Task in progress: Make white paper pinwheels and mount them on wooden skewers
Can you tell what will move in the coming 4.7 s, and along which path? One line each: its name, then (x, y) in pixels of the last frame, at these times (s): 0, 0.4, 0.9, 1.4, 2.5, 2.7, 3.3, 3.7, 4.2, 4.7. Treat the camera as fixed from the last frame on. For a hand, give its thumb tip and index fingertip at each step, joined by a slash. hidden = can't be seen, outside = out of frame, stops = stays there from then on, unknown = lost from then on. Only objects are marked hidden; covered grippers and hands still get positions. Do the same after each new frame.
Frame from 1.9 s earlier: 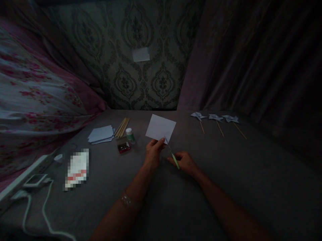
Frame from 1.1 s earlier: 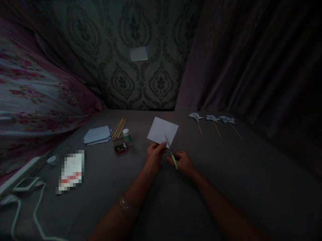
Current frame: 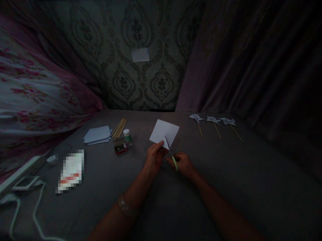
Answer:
square sheet of white paper: (165, 134) (165, 134) (163, 133) (163, 132) (169, 145) (169, 144) (174, 137) (170, 136) (158, 129) (160, 131)
green-handled scissors: (172, 155) (172, 154) (172, 154) (172, 155) (188, 144) (187, 143) (191, 144) (189, 144) (171, 156) (170, 158)
left hand: (164, 142)/(162, 147) (164, 142)/(162, 146) (165, 142)/(163, 148) (165, 141)/(163, 146) (164, 149)/(166, 145) (163, 148)/(164, 145) (170, 146)/(168, 147) (171, 146)/(168, 148) (160, 140)/(157, 142) (162, 141)/(160, 143)
right hand: (165, 158)/(175, 167) (165, 159)/(175, 167) (165, 158)/(174, 167) (166, 159)/(173, 166) (180, 146)/(181, 147) (179, 148)/(180, 149) (181, 145)/(182, 147) (178, 146)/(180, 148) (165, 160)/(168, 164) (164, 163)/(169, 169)

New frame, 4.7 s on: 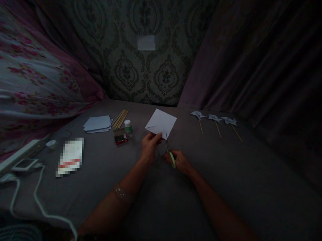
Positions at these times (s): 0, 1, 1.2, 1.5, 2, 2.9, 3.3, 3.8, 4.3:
right hand: (163, 156)/(167, 162) (163, 155)/(170, 162) (163, 154)/(170, 162) (163, 153)/(171, 162) (164, 153)/(171, 161) (165, 150)/(173, 160) stops

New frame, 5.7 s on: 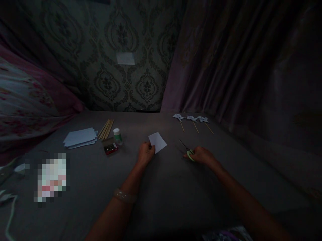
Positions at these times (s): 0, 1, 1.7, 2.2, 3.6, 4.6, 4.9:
square sheet of white paper: (157, 143) (157, 142) (156, 142) (160, 149) stops
green-handled scissors: (188, 151) (162, 148) (183, 144) hidden (195, 148) stops
green and white glue stick: (118, 137) (118, 137) (118, 137) (118, 137) (159, 142) (167, 141) (163, 142)
left hand: (154, 146)/(154, 149) (165, 144)/(164, 145) (165, 155)/(162, 147) (165, 161)/(165, 154) (160, 141)/(155, 138) (159, 155)/(160, 156) (158, 155)/(160, 157)
right hand: (184, 155)/(193, 160) (158, 156)/(162, 156) (185, 147)/(185, 147) (187, 146)/(185, 146) (163, 151)/(164, 141) (165, 140)/(168, 141) (160, 141)/(163, 143)

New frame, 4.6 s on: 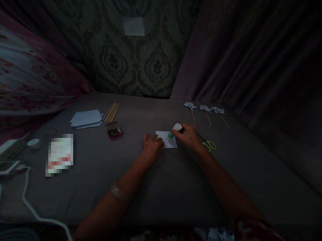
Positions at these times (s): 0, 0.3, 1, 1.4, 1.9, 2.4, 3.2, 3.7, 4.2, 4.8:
green and white glue stick: (174, 132) (169, 133) stops
right hand: (172, 130)/(175, 132) (166, 131)/(169, 133) (164, 134)/(167, 132) stops

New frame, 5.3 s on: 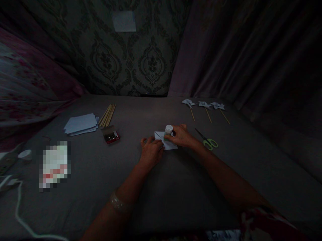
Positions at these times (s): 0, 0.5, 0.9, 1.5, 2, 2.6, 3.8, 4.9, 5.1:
green and white glue stick: (168, 133) (166, 133) (168, 134) (174, 129) (167, 133) (168, 134) (182, 117) (149, 132) (137, 128)
left hand: (162, 148)/(164, 146) (163, 146)/(165, 148) (162, 146)/(164, 148) (162, 147)/(164, 146) (162, 147)/(165, 147) (162, 147)/(165, 147) (163, 146)/(165, 144) (152, 133)/(151, 131) (141, 128)/(140, 127)
right hand: (163, 136)/(166, 135) (164, 136)/(166, 134) (165, 137)/(166, 136) (170, 129)/(174, 131) (163, 137)/(165, 136) (164, 136)/(166, 135) (184, 116)/(183, 115) (157, 133)/(153, 137) (163, 135)/(162, 136)

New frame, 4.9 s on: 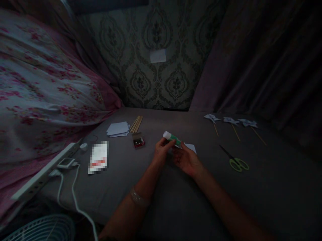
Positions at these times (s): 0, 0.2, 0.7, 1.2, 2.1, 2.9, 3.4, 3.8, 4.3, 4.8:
square sheet of white paper: (186, 149) (186, 149) (186, 149) (186, 149) (187, 151) (187, 146) (182, 147) (180, 146) (182, 143) (182, 143)
green and white glue stick: (174, 140) (163, 135) (151, 133) (149, 131) (149, 130) (151, 133) stops
left hand: (175, 141)/(174, 139) (166, 136)/(164, 135) (153, 134)/(150, 133) (152, 132)/(148, 132) (152, 132)/(145, 130) (179, 139)/(182, 146) (179, 145)/(180, 144) (178, 146)/(176, 144) (181, 146)/(177, 145) (182, 147)/(179, 145)
right hand: (180, 142)/(175, 145) (186, 145)/(184, 145) (200, 147)/(197, 146) (198, 149)/(195, 148) (188, 160)/(188, 157) (197, 153)/(190, 150) (192, 156)/(185, 154) (188, 158)/(183, 155) (187, 155)/(186, 156) (190, 153)/(189, 154)

